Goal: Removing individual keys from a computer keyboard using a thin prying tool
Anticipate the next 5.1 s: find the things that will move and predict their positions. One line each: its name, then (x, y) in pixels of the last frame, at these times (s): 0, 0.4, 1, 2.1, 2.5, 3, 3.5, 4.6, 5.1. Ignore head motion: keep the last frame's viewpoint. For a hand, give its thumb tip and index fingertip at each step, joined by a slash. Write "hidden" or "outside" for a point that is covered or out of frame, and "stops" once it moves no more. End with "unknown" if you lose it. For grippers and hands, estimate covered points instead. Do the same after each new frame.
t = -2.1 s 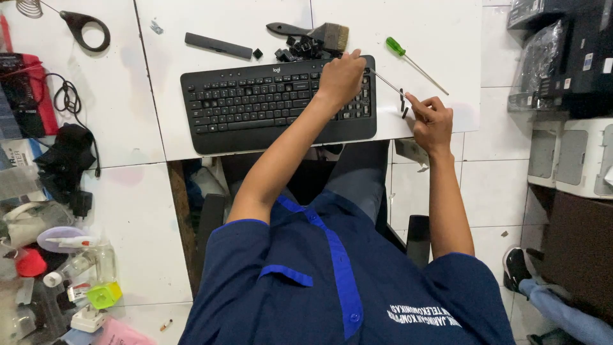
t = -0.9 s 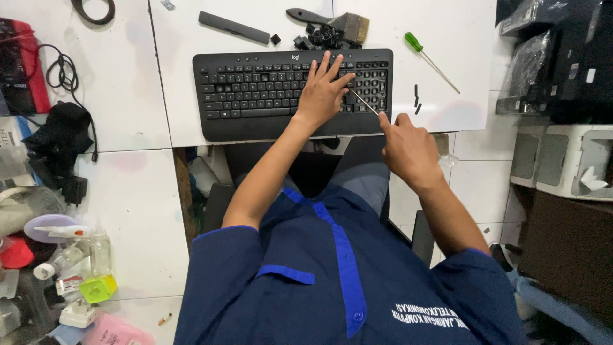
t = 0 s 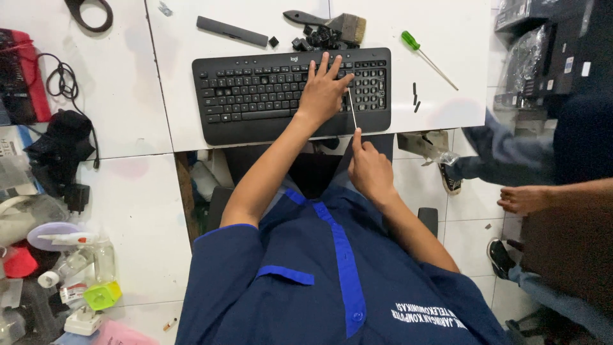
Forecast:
left hand: (342, 90)/(352, 76) (336, 90)/(353, 76) (334, 91)/(353, 73) (331, 85)/(354, 74) (329, 85)/(353, 74) (345, 90)/(347, 83) (341, 90)/(344, 84) (339, 88)/(342, 78) (333, 94)/(343, 79)
right hand: (355, 158)/(358, 130) (352, 154)/(351, 132) (364, 150)/(359, 126) (364, 145)/(362, 127) (349, 147)/(352, 129) (351, 153)/(350, 132) (353, 160)/(352, 134) (364, 152)/(358, 133) (384, 111)/(369, 110)

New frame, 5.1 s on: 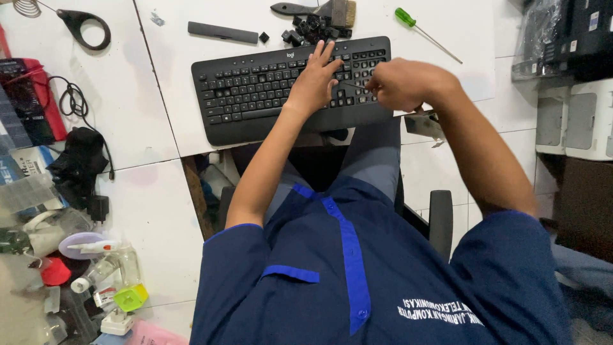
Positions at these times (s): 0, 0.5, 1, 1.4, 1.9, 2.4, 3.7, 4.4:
thin metal prying tool: (358, 86) (357, 84) (345, 104) (350, 99) (349, 101) (341, 100) (346, 93) (340, 99)
left hand: (334, 82)/(342, 64) (337, 78)/(345, 59) (336, 81)/(340, 68) (327, 82)/(339, 66) (331, 81)/(343, 66) (325, 84)/(338, 66) (326, 88)/(330, 60) (326, 84)/(332, 65)
right hand: (385, 91)/(370, 93) (384, 91)/(367, 90) (353, 154)/(352, 119) (370, 133)/(360, 113) (360, 148)/(357, 115) (348, 146)/(347, 117) (370, 121)/(358, 103) (355, 146)/(349, 114)

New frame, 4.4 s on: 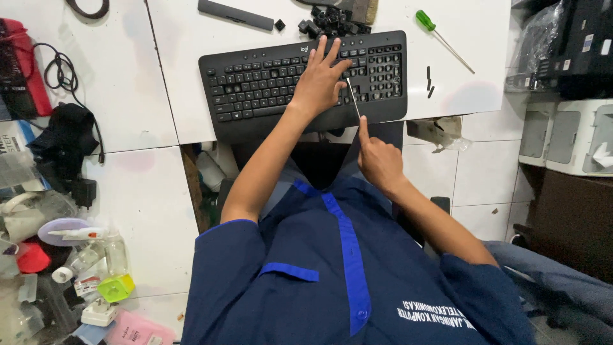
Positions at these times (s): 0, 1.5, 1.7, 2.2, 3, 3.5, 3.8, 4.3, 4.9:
left hand: (342, 84)/(350, 66) (342, 63)/(344, 49) (342, 70)/(346, 51) (341, 72)/(348, 58) (327, 73)/(345, 56) (324, 73)/(343, 59) (326, 75)/(345, 58) (336, 74)/(345, 60) (337, 73)/(343, 63)
right hand: (365, 151)/(363, 117) (368, 134)/(365, 115) (368, 132)/(365, 113) (368, 130)/(364, 112) (357, 134)/(357, 116) (359, 136)/(359, 115) (358, 136)/(358, 115) (356, 135)/(356, 117) (360, 137)/(363, 120)

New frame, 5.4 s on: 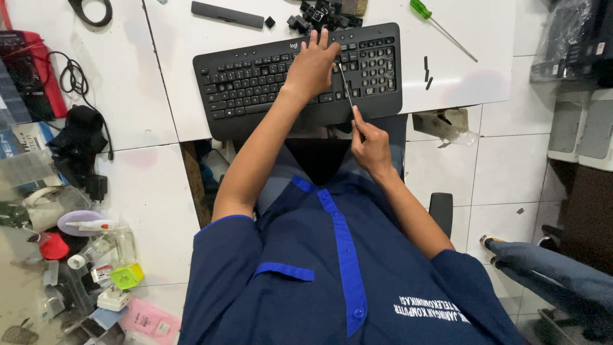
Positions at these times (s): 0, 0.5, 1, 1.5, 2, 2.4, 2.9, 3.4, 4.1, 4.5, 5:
left hand: (329, 65)/(335, 53) (323, 69)/(336, 51) (334, 66)/(330, 55) (332, 60)/(335, 45) (335, 68)/(333, 54) (334, 66)/(332, 51) (332, 66)/(333, 49) (337, 66)/(337, 49) (330, 74)/(331, 51) (334, 70)/(337, 55) (329, 43)/(329, 38)

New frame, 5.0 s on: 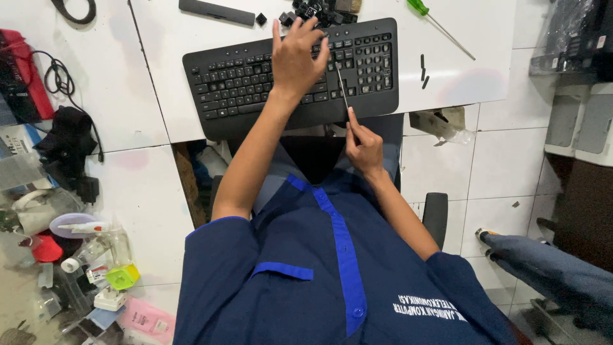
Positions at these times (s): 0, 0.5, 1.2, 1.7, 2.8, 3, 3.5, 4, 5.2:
thin metal prying tool: (344, 92) (350, 88) (347, 87) (350, 87) (355, 87) (353, 88) (356, 86) (359, 82) (362, 85)
left hand: (325, 41)/(325, 35) (335, 54)/(340, 43) (327, 53)/(336, 36) (315, 94)/(315, 91) (341, 61)/(357, 49) (342, 60)/(356, 50) (334, 62)/(354, 52) (333, 61)/(354, 49) (346, 55)/(352, 50)
right hand: (349, 125)/(348, 108) (355, 123)/(355, 103) (351, 122)/(352, 106) (355, 123)/(355, 107) (356, 124)/(357, 105) (356, 125)/(357, 106) (357, 123)/(359, 103) (362, 120)/(363, 100) (366, 122)/(367, 102)

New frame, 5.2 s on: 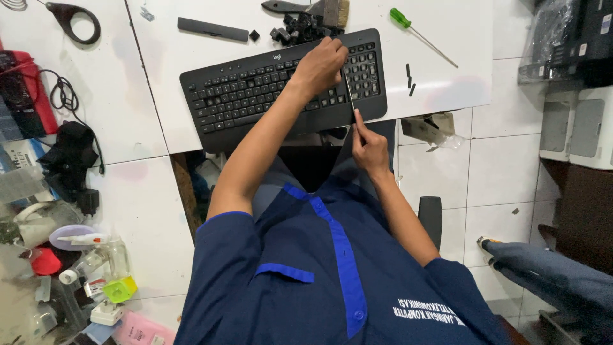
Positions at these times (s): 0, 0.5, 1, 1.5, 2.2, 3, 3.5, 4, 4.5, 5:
thin metal prying tool: (350, 93) (349, 93) (350, 94) (349, 93) (326, 88) (328, 83) (330, 79) (325, 54) (330, 68) (328, 86)
left hand: (334, 67)/(339, 62) (332, 66)/(332, 62) (336, 68)/(334, 58) (312, 37)/(308, 25) (307, 62)/(314, 54) (308, 61)/(313, 54) (308, 61)/(313, 53) (313, 60)/(318, 48) (312, 54)/(320, 45) (317, 57)/(321, 57)
right hand: (355, 128)/(355, 109) (354, 131)/(353, 112) (355, 130)/(354, 112) (354, 131)/(354, 112) (336, 121)/(332, 105) (342, 113)/(336, 100) (349, 106)/(343, 95) (351, 46)/(340, 55) (346, 99)/(344, 97) (335, 125)/(334, 99)

